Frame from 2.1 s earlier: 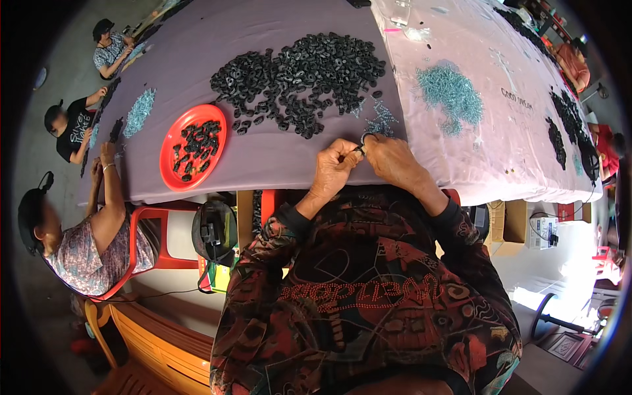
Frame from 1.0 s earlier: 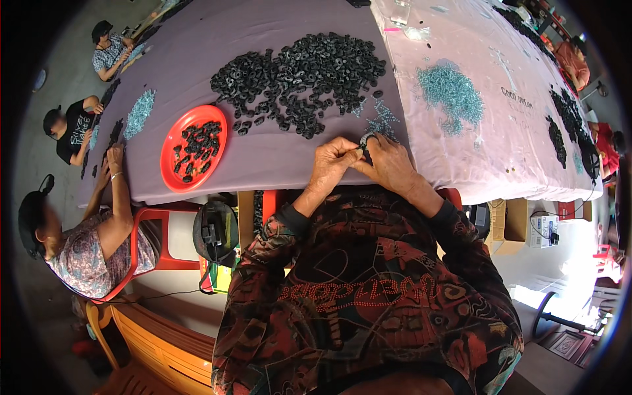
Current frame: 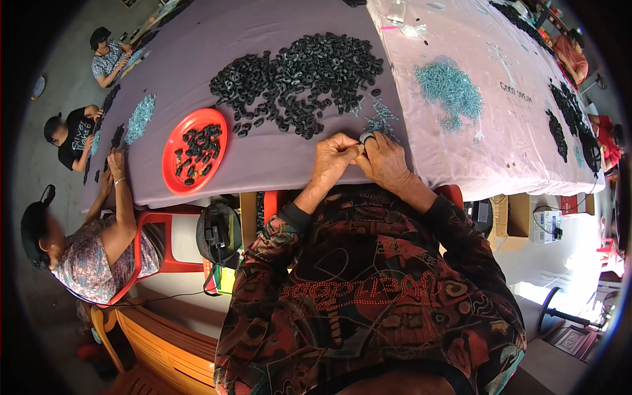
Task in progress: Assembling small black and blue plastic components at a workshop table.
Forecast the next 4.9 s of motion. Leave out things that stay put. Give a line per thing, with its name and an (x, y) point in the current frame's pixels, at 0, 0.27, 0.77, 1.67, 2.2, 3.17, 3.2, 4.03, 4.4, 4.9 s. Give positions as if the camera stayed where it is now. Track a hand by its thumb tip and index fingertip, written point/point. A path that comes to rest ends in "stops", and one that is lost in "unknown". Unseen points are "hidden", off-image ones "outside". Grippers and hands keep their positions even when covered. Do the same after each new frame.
small black plastic buckle piece: (360, 145) (361, 144) (358, 148) (363, 154) (365, 157) (368, 161) (368, 161) (362, 157) stops
left hand: (358, 146)/(359, 148) (355, 146)/(358, 147) (348, 140)/(354, 147) (357, 152)/(357, 158) (359, 152)/(360, 158) (361, 154)/(360, 158) (361, 154)/(360, 159) (350, 143)/(358, 156) (356, 151)/(356, 160) (355, 150)/(354, 160)

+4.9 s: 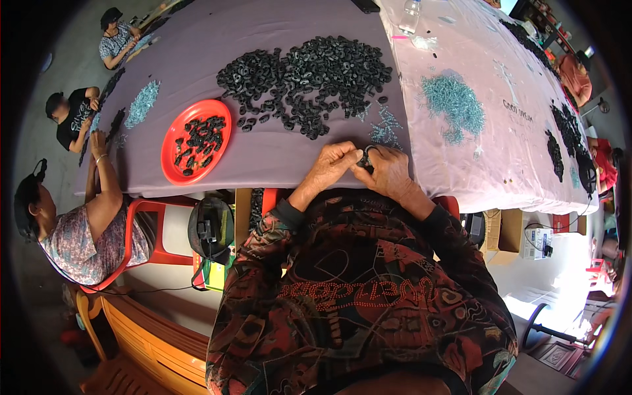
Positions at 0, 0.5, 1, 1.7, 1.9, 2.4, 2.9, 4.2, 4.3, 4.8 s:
small black plastic buckle piece: (362, 160) (366, 162) (367, 162) (364, 158) (364, 157) (363, 154) (352, 145) hidden hidden hidden
left hand: (359, 154)/(356, 164) (359, 159)/(358, 163) (360, 159)/(357, 164) (365, 160)/(361, 162) (363, 159)/(363, 156) (362, 160)/(367, 144) (353, 153)/(352, 134) (245, 132)/(243, 132) (251, 127)/(250, 124) (277, 111)/(276, 106)
right hand: (356, 168)/(372, 163) (356, 166)/(372, 161) (356, 168)/(371, 161) (379, 102)/(379, 96) (377, 103)/(376, 96) (375, 114)/(380, 115) (373, 146)/(374, 141) (364, 154)/(370, 148) stops

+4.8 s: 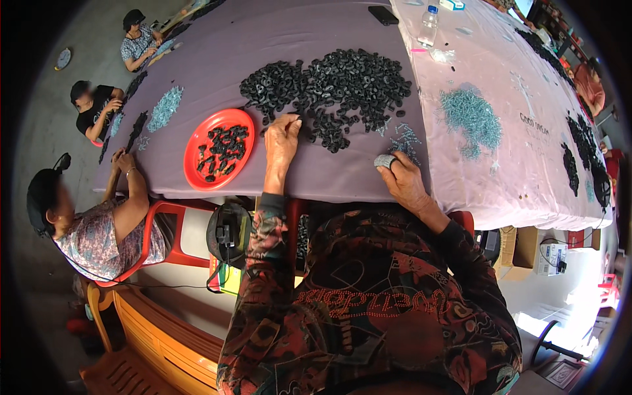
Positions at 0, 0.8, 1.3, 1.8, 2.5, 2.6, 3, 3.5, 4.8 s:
small black plastic buckle piece: (298, 118) (385, 133) (390, 140) (383, 135) (393, 142) (393, 143) (353, 114) (331, 105) (365, 119)
left hand: (299, 123)/(298, 118) (383, 139)/(384, 131) (387, 147)/(388, 138) (385, 143)/(380, 135) (392, 149)/(391, 146) (391, 147)/(389, 146) (350, 117)/(353, 115) (327, 108)/(330, 107) (366, 123)/(366, 116)
right hand: (381, 170)/(388, 166) (403, 131)/(403, 122) (403, 137)/(402, 125) (397, 139)/(396, 130) (402, 140)/(400, 134) (402, 141)/(397, 134) (417, 126)/(420, 131) (411, 134)/(412, 132) (402, 131)/(403, 130)

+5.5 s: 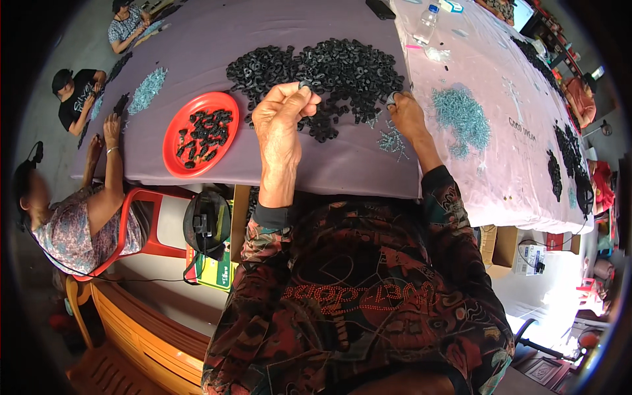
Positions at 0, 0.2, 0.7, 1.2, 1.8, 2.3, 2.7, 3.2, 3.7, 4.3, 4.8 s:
small black plastic buckle piece: (305, 85) (301, 83) (302, 85) (307, 87) (260, 81) (297, 86) (351, 110) (373, 124) (377, 131) (382, 137) (386, 141)
left hand: (304, 88)/(304, 85) (299, 87)/(301, 84) (301, 88)/(303, 85) (307, 90)/(309, 86) (258, 85)/(260, 82) (295, 90)/(295, 83) (349, 113)/(351, 105) (370, 130)/(371, 122) (374, 138)/(372, 134) (377, 140)/(380, 136) (379, 141)/(382, 136)
right hand: (391, 106)/(395, 102) (392, 109)/(397, 103) (391, 107)/(392, 109) (393, 113)/(390, 111) (338, 117)/(345, 114) (341, 124)/(344, 122) (382, 106)/(377, 101) (389, 121)/(385, 114) (389, 129)/(388, 123) (393, 131)/(387, 124) (397, 134)/(391, 125)

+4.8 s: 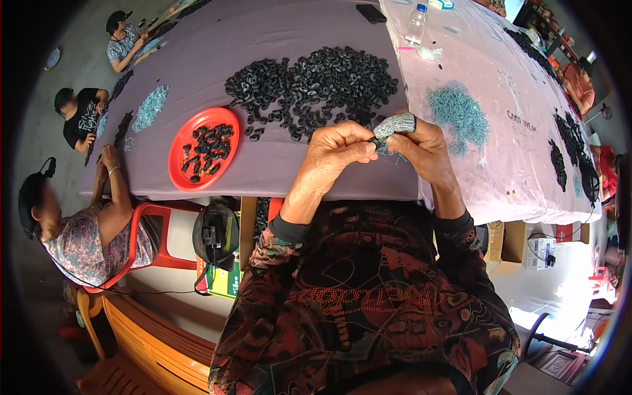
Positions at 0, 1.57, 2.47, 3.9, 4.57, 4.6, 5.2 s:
right hand: (389, 136)/(382, 129) (393, 139)/(396, 140) (393, 143)/(403, 146) (386, 153)/(392, 144) (371, 153)/(382, 143) (371, 153)/(381, 143) (374, 150)/(380, 148)

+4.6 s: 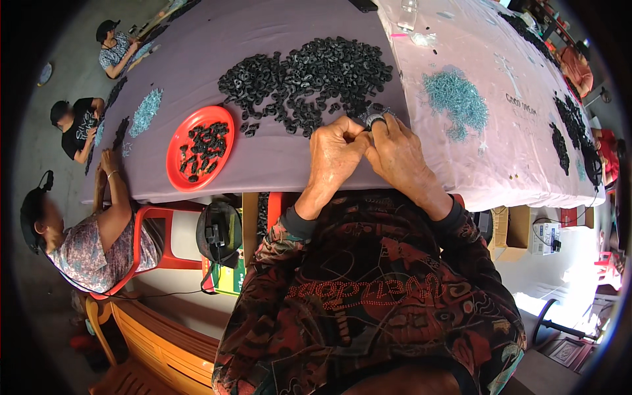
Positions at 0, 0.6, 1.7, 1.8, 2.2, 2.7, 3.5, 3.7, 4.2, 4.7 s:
left hand: (364, 135)/(363, 136) (363, 135)/(363, 135) (359, 132)/(359, 133) (359, 130)/(359, 131) (364, 123)/(368, 124) (366, 130)/(372, 126) (366, 128)/(370, 130) (364, 129)/(369, 131) (359, 123)/(366, 128) (362, 128)/(367, 132)

